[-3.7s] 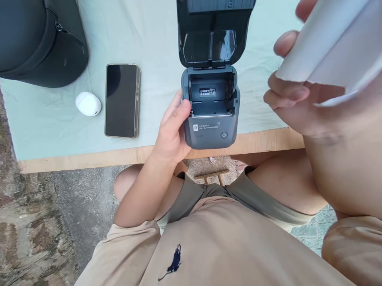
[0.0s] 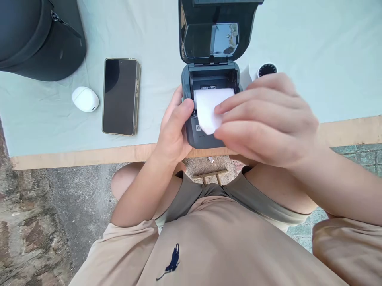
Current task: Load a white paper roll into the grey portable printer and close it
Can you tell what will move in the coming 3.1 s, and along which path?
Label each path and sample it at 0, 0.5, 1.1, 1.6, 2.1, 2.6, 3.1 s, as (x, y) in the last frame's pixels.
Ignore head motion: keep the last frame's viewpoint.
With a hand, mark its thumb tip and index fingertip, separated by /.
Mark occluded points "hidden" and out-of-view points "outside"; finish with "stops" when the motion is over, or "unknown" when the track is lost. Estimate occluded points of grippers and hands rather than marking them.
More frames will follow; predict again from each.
grey portable printer: (210, 95) (210, 96) (216, 98) (213, 102) (215, 103) (213, 108) (214, 108)
white paper roll with narrow core: (214, 107) (212, 112) (219, 118) (218, 132) (219, 134) (216, 142) (217, 141)
left hand: (192, 94)/(203, 83) (206, 116)/(199, 86) (212, 137)/(195, 78) (209, 141)/(192, 76) (212, 142)/(194, 75) (201, 111)/(207, 89) (196, 107)/(206, 90)
right hand: (227, 132)/(222, 135) (230, 117)/(231, 105) (270, 76)/(255, 49) (241, 116)/(232, 104) (240, 118)/(232, 109) (236, 126)/(229, 82) (236, 125)/(231, 86)

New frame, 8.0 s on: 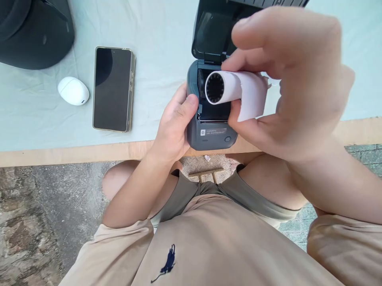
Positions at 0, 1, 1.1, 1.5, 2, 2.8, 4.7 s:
grey portable printer: (212, 103) (209, 94) (210, 94) (212, 95) (215, 98) (215, 105) (212, 95)
white paper roll with wide ribbed black core: (234, 90) (212, 108) (212, 109) (216, 113) (216, 126) (216, 139) (214, 109)
left hand: (194, 86)/(215, 84) (212, 121)/(201, 85) (210, 123)/(200, 82) (211, 126)/(197, 78) (213, 125)/(201, 83) (201, 100)/(205, 85) (188, 87)/(211, 73)
right hand: (224, 90)/(207, 52) (227, 117)/(227, 106) (227, 113)/(229, 96) (241, 92)/(261, 14) (231, 109)/(225, 83) (225, 124)/(225, 75) (258, 37)/(258, 52)

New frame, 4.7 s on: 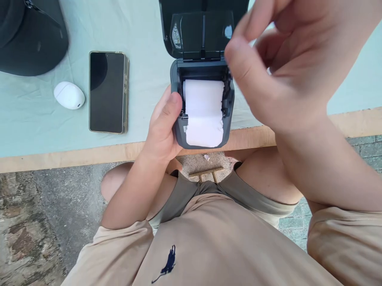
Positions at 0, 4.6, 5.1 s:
grey portable printer: (202, 94) (211, 101) (212, 103)
white paper roll with narrow core: hidden (278, 56) (329, 25)
white paper roll with wide ribbed black core: (204, 107) (336, 34) (336, 34)
left hand: (176, 87)/(199, 72) (206, 112)/(199, 83) (197, 88)/(202, 79)
right hand: (236, 35)/(240, 49) (262, 67)/(286, 44) (306, 44)/(338, 16)

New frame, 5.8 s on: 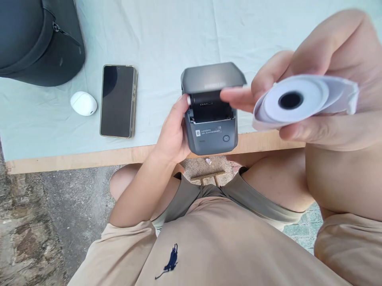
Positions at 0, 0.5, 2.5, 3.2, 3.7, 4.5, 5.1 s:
grey portable printer: (211, 110) (209, 106) (208, 98) stops
white paper roll with narrow core: (301, 100) (280, 32) (215, 119) (218, 120) (218, 115) (228, 119) (238, 125)
left hand: (185, 95)/(211, 97) (183, 97)/(210, 98) (239, 139)/(212, 78) (234, 127)/(225, 105) (242, 135)/(210, 91) (241, 137)/(241, 96) (265, 136)/(237, 105)
right hand: (280, 140)/(315, 89) (282, 30)/(287, 6) (234, 133)/(242, 136) (228, 137)/(236, 124) (232, 164)/(230, 129) (227, 135)/(242, 95) (233, 132)/(247, 111)

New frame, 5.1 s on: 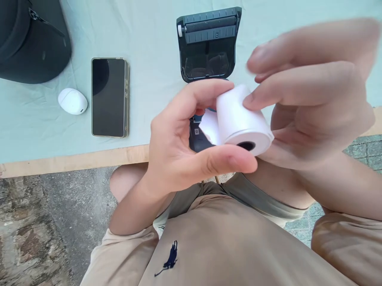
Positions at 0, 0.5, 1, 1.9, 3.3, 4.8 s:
grey portable printer: (209, 83) (209, 83) (209, 83) (209, 83) (214, 117) (219, 102)
white paper roll with narrow core: (242, 121) (237, 110) (235, 110) (235, 104) (225, 105) (219, 123)
right hand: (236, 130)/(253, 104) (241, 127)/(243, 86) (238, 131)/(232, 95) (236, 121)/(235, 98) (235, 115)/(233, 106) (280, 49)/(259, 5)

